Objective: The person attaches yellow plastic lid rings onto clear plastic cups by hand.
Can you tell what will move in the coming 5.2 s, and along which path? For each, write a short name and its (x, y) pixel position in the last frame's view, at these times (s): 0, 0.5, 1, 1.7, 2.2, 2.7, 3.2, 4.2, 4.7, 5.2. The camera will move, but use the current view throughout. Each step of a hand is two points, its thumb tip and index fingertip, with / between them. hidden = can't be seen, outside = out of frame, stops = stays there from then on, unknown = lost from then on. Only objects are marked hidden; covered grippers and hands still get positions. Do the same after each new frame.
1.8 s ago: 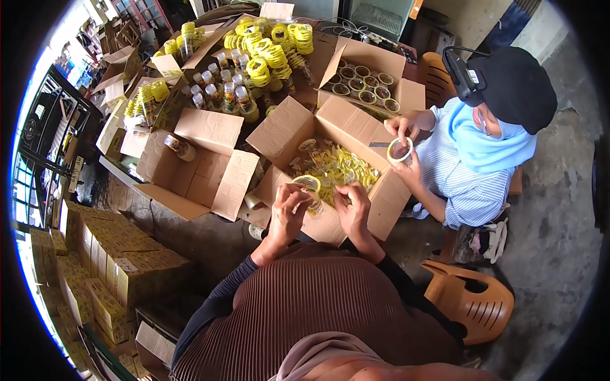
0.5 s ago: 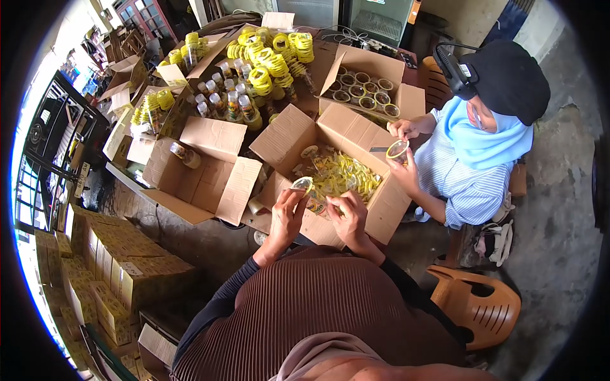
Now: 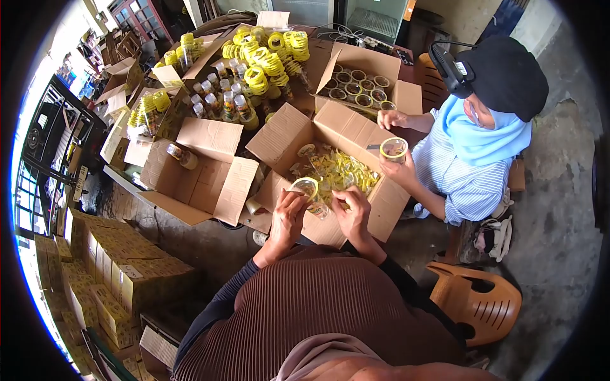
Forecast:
clear printed plastic cup with yellow rim: (308, 194) (306, 191) (298, 186) (299, 188) (299, 190) (299, 200) (305, 208) (301, 207) (300, 211) (299, 213)
small flat metal knife blade: (319, 201) (318, 201) (318, 201) (322, 196) (316, 193) (323, 185) (322, 194) (311, 203) (312, 203) (312, 209)
left hand: (307, 202)/(307, 198) (307, 204)/(311, 198) (298, 203)/(303, 195) (300, 202)/(303, 197) (300, 204)/(302, 199) (296, 211)/(297, 205) (302, 215)/(301, 209) (309, 216)/(301, 190) (308, 220)/(300, 194) unknown
right hand: (333, 195)/(336, 191) (335, 193)/(338, 189) (332, 209)/(330, 205) (330, 204)/(331, 198) (328, 198)/(329, 193) (331, 192)/(333, 188) (329, 201)/(331, 197) (328, 208)/(324, 204) (326, 209)/(322, 206) (327, 215)/(325, 213)

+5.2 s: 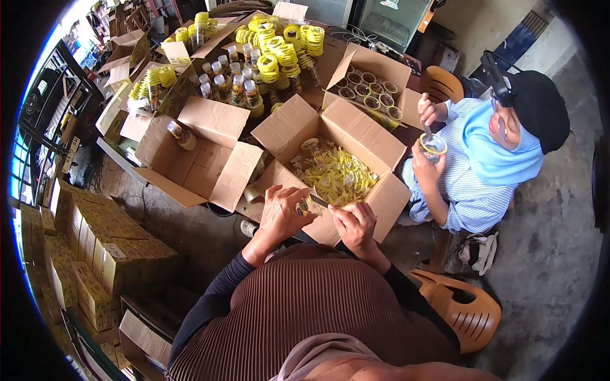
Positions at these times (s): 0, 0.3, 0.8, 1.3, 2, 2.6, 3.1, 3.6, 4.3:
clear printed plastic cup with yellow rim: (306, 204) (305, 205) (305, 206) (307, 208) (308, 204) (315, 213) (313, 212) (315, 213) (300, 209)
small flat metal knife blade: (320, 201) (320, 200) (322, 201) (324, 203) (328, 202) (333, 209) (325, 209) (336, 210) (320, 211)
right hand: (335, 209)/(334, 207) (330, 208)/(331, 206) (334, 208)/(336, 207) (335, 210)/(338, 209) (332, 202)/(335, 198) (333, 192)/(331, 186) (325, 197)/(326, 193) (327, 194)/(326, 195) (310, 195)/(313, 194)

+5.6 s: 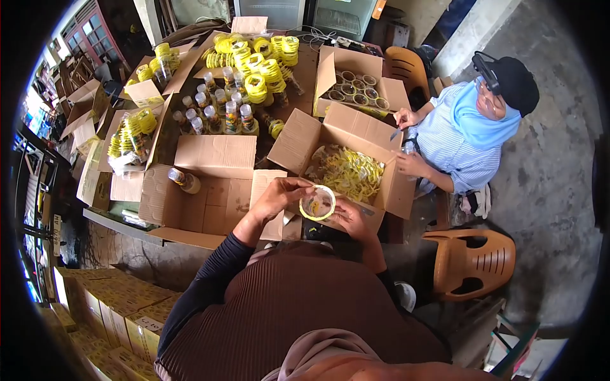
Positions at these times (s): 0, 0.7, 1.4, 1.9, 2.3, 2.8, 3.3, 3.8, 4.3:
clear printed plastic cup with yellow rim: (317, 203) (336, 192) (354, 186) (282, 182) (163, 170) (176, 175) stops
left hand: (308, 185)/(313, 184) (311, 179)/(313, 187) (337, 179)/(338, 162) (284, 188)/(274, 172) (165, 165)/(141, 159) (180, 175)/(169, 161) (175, 154)/(164, 150) (266, 141)/(270, 132) (288, 119)/(294, 111)
right hand: (329, 215)/(327, 202) (351, 189)/(333, 195) (369, 179)/(357, 185) (344, 189)/(331, 192) (321, 209)/(319, 203) (299, 225)/(299, 218) (287, 223)/(288, 216) (307, 234)/(309, 227) (336, 250)/(338, 246)

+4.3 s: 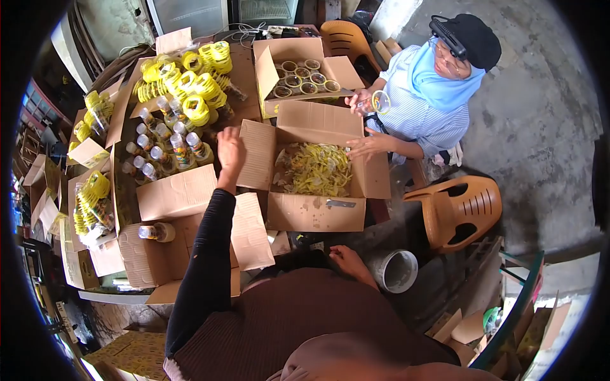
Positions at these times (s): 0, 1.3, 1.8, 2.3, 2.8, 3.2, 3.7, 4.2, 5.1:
small flat metal knife blade: (341, 203) (334, 200) (353, 193) (382, 209) (360, 216) (362, 213) (365, 210) (368, 205) (362, 206)
clear plastic cup with wide yellow lid ring: hidden (272, 181) (285, 195) (297, 191) (302, 196) (297, 201) (313, 190) (322, 183) (336, 195)
left hand: (239, 136)/(243, 125) (273, 174)/(254, 170) (287, 188)/(270, 182) (299, 185)/(286, 179) (294, 190)/(281, 185) (284, 195)/(280, 189) (294, 194)/(292, 189) (309, 194)/(307, 188) (321, 205)/(319, 198)
right hand: (330, 252)/(331, 246) (340, 199)/(341, 194) (357, 193)/(357, 191) (385, 208)/(387, 205) (355, 210)/(358, 209) (362, 213)/(363, 209) (368, 213)/(370, 208) (376, 210)/(375, 204) (344, 185)/(344, 174)

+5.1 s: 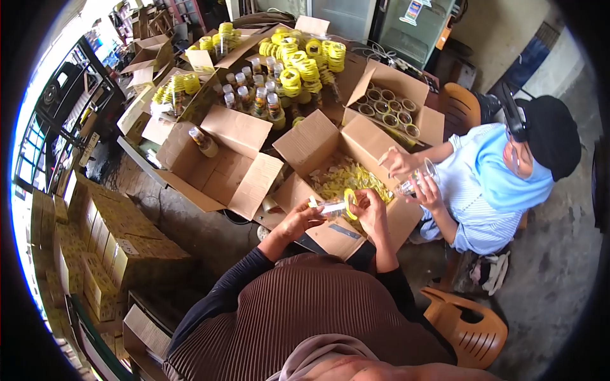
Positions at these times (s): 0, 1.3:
clear plastic cup with wide yellow lid ring: (335, 206) (346, 213)
left hand: (316, 202)/(321, 199) (344, 230)/(351, 203)

